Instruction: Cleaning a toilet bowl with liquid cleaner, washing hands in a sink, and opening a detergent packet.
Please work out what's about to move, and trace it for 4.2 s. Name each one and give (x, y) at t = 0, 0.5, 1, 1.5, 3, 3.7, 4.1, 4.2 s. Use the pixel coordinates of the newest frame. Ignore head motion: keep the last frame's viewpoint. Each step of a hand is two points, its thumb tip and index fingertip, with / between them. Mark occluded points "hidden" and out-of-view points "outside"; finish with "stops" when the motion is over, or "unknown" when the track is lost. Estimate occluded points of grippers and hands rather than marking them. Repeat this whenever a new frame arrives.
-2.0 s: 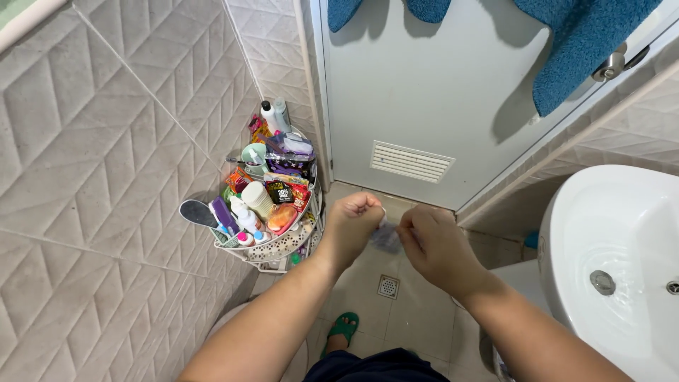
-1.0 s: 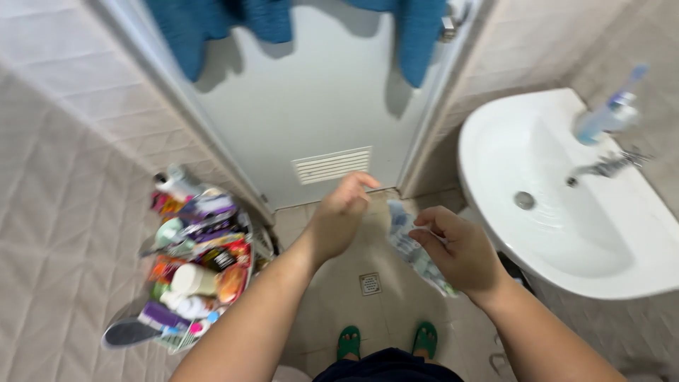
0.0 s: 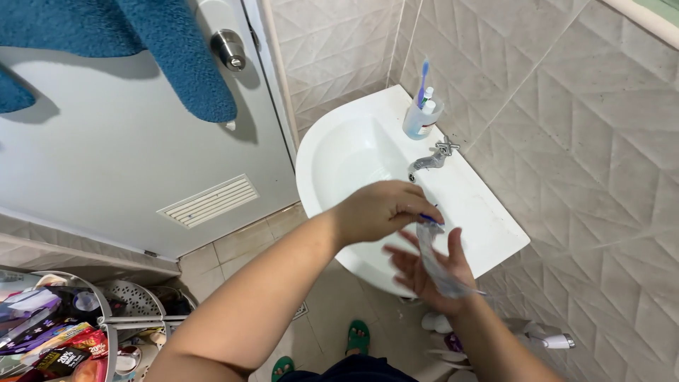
Ariel detergent packet: (438, 265) (437, 200) (437, 198) (439, 198) (437, 194) (439, 199) (424, 223) (423, 223)
left hand: (420, 221)/(436, 219) (402, 178)/(411, 181) (412, 186)/(409, 183) (410, 189)/(407, 186) (406, 181)/(404, 177) (411, 183)/(407, 179) (416, 171)/(417, 165) (411, 172)/(415, 168)
right hand: (451, 226)/(400, 241) (451, 187)/(449, 178) (446, 179)/(447, 170) (444, 177)/(447, 168) (442, 178)/(447, 162) (446, 187)/(448, 178) (419, 219)/(400, 217) (415, 218)/(390, 217)

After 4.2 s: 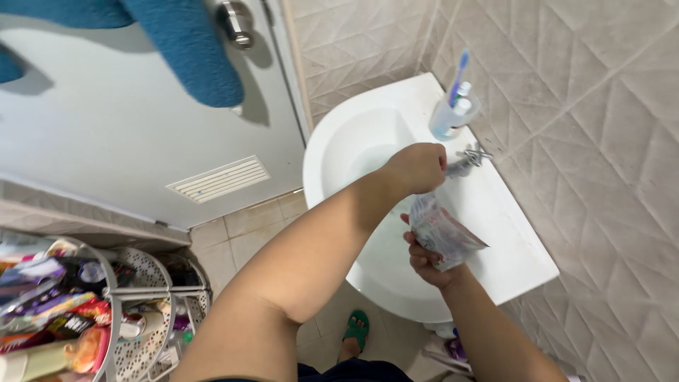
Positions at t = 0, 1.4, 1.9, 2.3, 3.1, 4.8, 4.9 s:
Ariel detergent packet: (441, 231) outside outside outside outside stops
left hand: (436, 175)/(440, 170) outside outside outside (122, 280)/(129, 281) (196, 237)/(191, 235) (203, 229)/(200, 226)
right hand: (432, 223)/(404, 219) (220, 285)/(231, 290) (230, 276)/(239, 283) (234, 275)/(238, 283) (280, 277)/(281, 284) (332, 249)/(333, 243) (315, 247)/(315, 240)

